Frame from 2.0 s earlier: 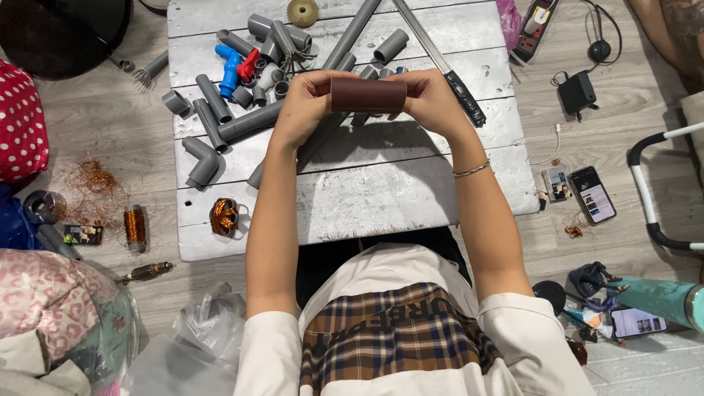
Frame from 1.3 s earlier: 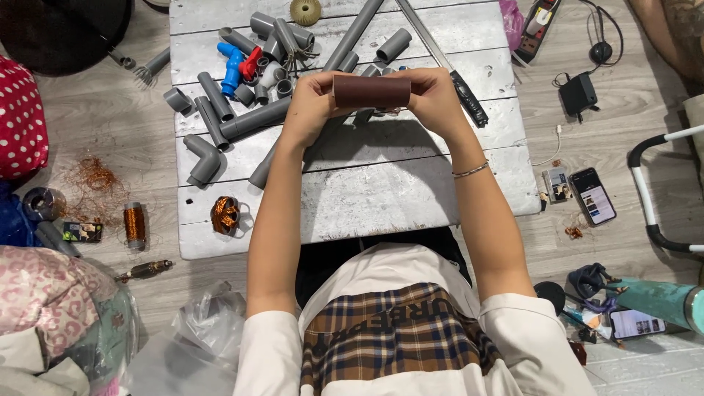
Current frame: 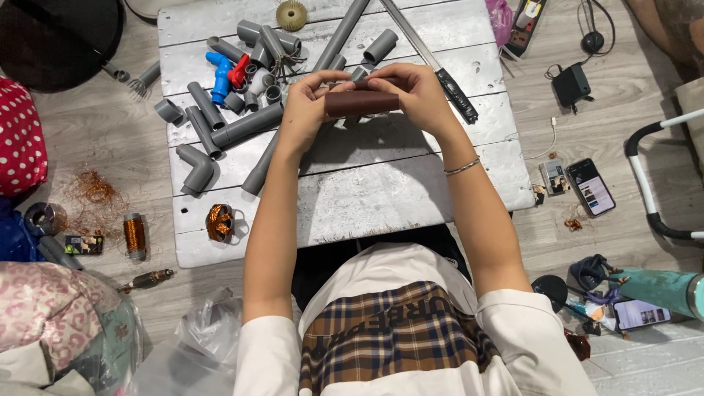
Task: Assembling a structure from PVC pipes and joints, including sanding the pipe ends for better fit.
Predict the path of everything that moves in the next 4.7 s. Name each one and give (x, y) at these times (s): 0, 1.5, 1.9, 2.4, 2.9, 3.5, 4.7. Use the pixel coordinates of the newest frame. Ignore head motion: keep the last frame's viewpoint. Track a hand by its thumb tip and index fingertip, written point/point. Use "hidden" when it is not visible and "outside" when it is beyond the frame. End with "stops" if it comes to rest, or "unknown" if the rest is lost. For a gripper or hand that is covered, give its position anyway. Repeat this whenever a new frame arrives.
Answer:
brown sandpaper: (362, 102) (357, 83) (358, 84) (371, 71) (370, 64) (371, 61) (401, 56)
left hand: (347, 88)/(347, 74) (344, 89)/(347, 78) (346, 91)/(348, 76) (358, 95)/(356, 72) (369, 100)/(370, 84) (366, 97)/(367, 75) (346, 77)/(335, 61)
right hand: (373, 87)/(367, 82) (373, 90)/(367, 73) (375, 86)/(370, 72) (380, 73)/(377, 51) (353, 114)/(380, 33) (350, 115)/(391, 28) (403, 61)/(402, 46)

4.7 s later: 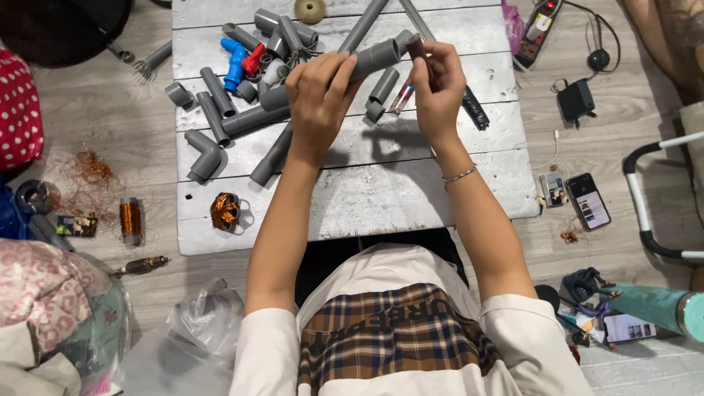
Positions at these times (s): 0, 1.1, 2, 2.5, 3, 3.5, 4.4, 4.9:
brown sandpaper: (419, 55) (401, 87) (408, 82) (410, 67) (410, 72) stops
medium-length gray PVC pipe: (336, 73) (311, 57) (331, 77) (320, 92) (331, 83) (327, 80) stops
left hand: (362, 72)/(355, 55) (362, 83)/(375, 64) (372, 93)/(384, 68) (365, 92)/(380, 62) (369, 92)/(386, 63) (358, 93)/(382, 60) (362, 98)/(387, 65) (368, 89)/(385, 61)
right hand: (421, 60)/(421, 45) (389, 88)/(397, 70) (406, 85)/(400, 60) (408, 74)/(400, 58) (412, 53)/(411, 75) (409, 70)/(406, 50) (407, 75)/(407, 78) (408, 78)/(403, 74)

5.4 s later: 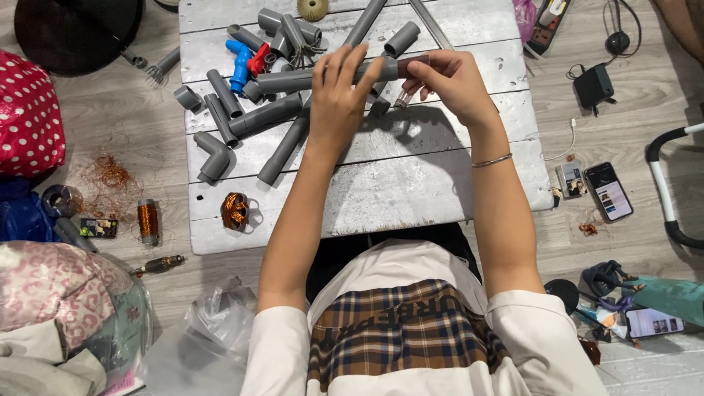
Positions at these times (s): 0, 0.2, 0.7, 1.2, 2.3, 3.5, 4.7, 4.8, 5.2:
brown sandpaper: (412, 66) (413, 52) (375, 84) (373, 89) (381, 93) (375, 84) (385, 82) (375, 79) (383, 91)
medium-length gray PVC pipe: (327, 77) (334, 39) (307, 34) (331, 31) (335, 37) (323, 33) (316, 37) (314, 37) (330, 38)
left hand: (365, 82)/(378, 56) (383, 75)/(365, 45) (329, 53)/(340, 38) (359, 63)/(356, 39) (359, 68)/(360, 51) (354, 62)/(357, 52) (358, 63)/(357, 48) (354, 62)/(352, 47) (364, 67)/(364, 50)
right hand: (411, 68)/(404, 68) (410, 58)/(407, 52) (368, 90)/(369, 76) (371, 91)/(364, 96) (371, 93)/(371, 93) (376, 84)/(367, 90) (397, 63)/(382, 80) (378, 82)/(378, 78) (387, 78)/(377, 103)

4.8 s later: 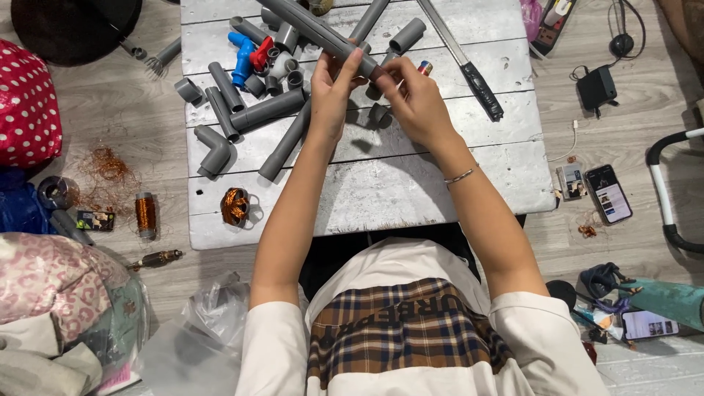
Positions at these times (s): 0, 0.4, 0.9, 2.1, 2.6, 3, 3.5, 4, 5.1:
medium-length gray PVC pipe: (318, 31) (335, 33) (331, 32) (387, 7) (355, 16) (351, 15) (350, 15) (355, 14) (429, 12)
left hand: (358, 57)/(356, 43) (368, 63)/(368, 46) (371, 65)/(371, 45) unknown
right hand: (382, 79)/(382, 74) (391, 75)/(380, 100) (387, 72)/(380, 92) (415, 49)/(389, 73) (389, 51)/(364, 76) (387, 53)/(363, 77) (385, 57)/(359, 83) (387, 57)/(359, 81) (436, 44)/(443, 44)

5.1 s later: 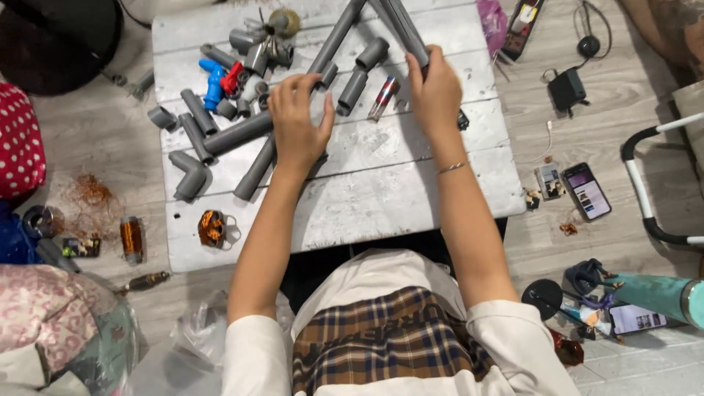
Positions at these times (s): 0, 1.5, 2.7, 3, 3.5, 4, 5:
medium-length gray PVC pipe: (400, 22) (380, 34) stops
black-handled hand saw: (462, 119) (373, 33) (370, 39) (337, 51) (313, 55) (312, 53) (323, 55)
short gray PVC pipe: (352, 90) (350, 89) (331, 93) (326, 82) (324, 82) (327, 74) (330, 72)
left hand: (325, 94)/(314, 72) (361, 109)/(349, 88) (345, 103)/(331, 86) (338, 99)/(329, 85) (335, 93)/(324, 80) (326, 83)/(324, 71) (328, 78)/(329, 69)
right hand: (410, 53)/(417, 52) (357, 101)/(365, 73) (378, 78)/(366, 70) (371, 90)/(364, 86) (363, 104)/(364, 103) (355, 103)/(359, 102) (360, 109)/(365, 114)

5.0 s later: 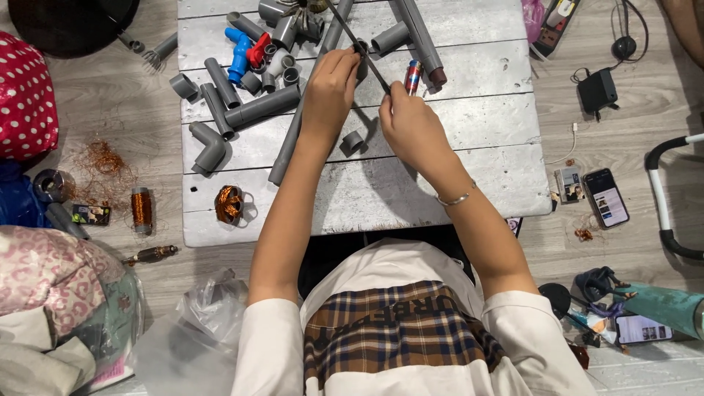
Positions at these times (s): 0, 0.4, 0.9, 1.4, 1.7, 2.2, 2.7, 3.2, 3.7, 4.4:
black-handled hand saw: (354, 41) (351, 28) (354, 34) (494, 8) (457, 14) (446, 23) (447, 22) (440, 23) (444, 27) (445, 29)
short gray PVC pipe: (361, 58) (362, 57) (363, 59) (350, 74) (361, 72) (367, 78) stops
blue plastic tap with red handle: (243, 53) (243, 53) (243, 53) (243, 53) (243, 53) (243, 53) (243, 53) (247, 48) (247, 47) (253, 34)
left hand: (355, 66)/(358, 56) (357, 66)/(359, 58) (359, 68)/(360, 61) (364, 74)/(351, 58) (364, 75)/(352, 50) (365, 94)/(364, 70) (365, 95)/(366, 68) (255, 71)/(241, 42) (248, 66)/(233, 35) (265, 44)/(258, 21)
right hand: (386, 100)/(390, 105) (381, 89)/(386, 94) (384, 92)/(387, 100) (477, 28)/(462, 32) (460, 44)/(463, 44) (454, 54)/(464, 47) (453, 59)/(464, 47) (435, 50)/(442, 41) (429, 60)/(441, 55) (392, 73)/(395, 52)

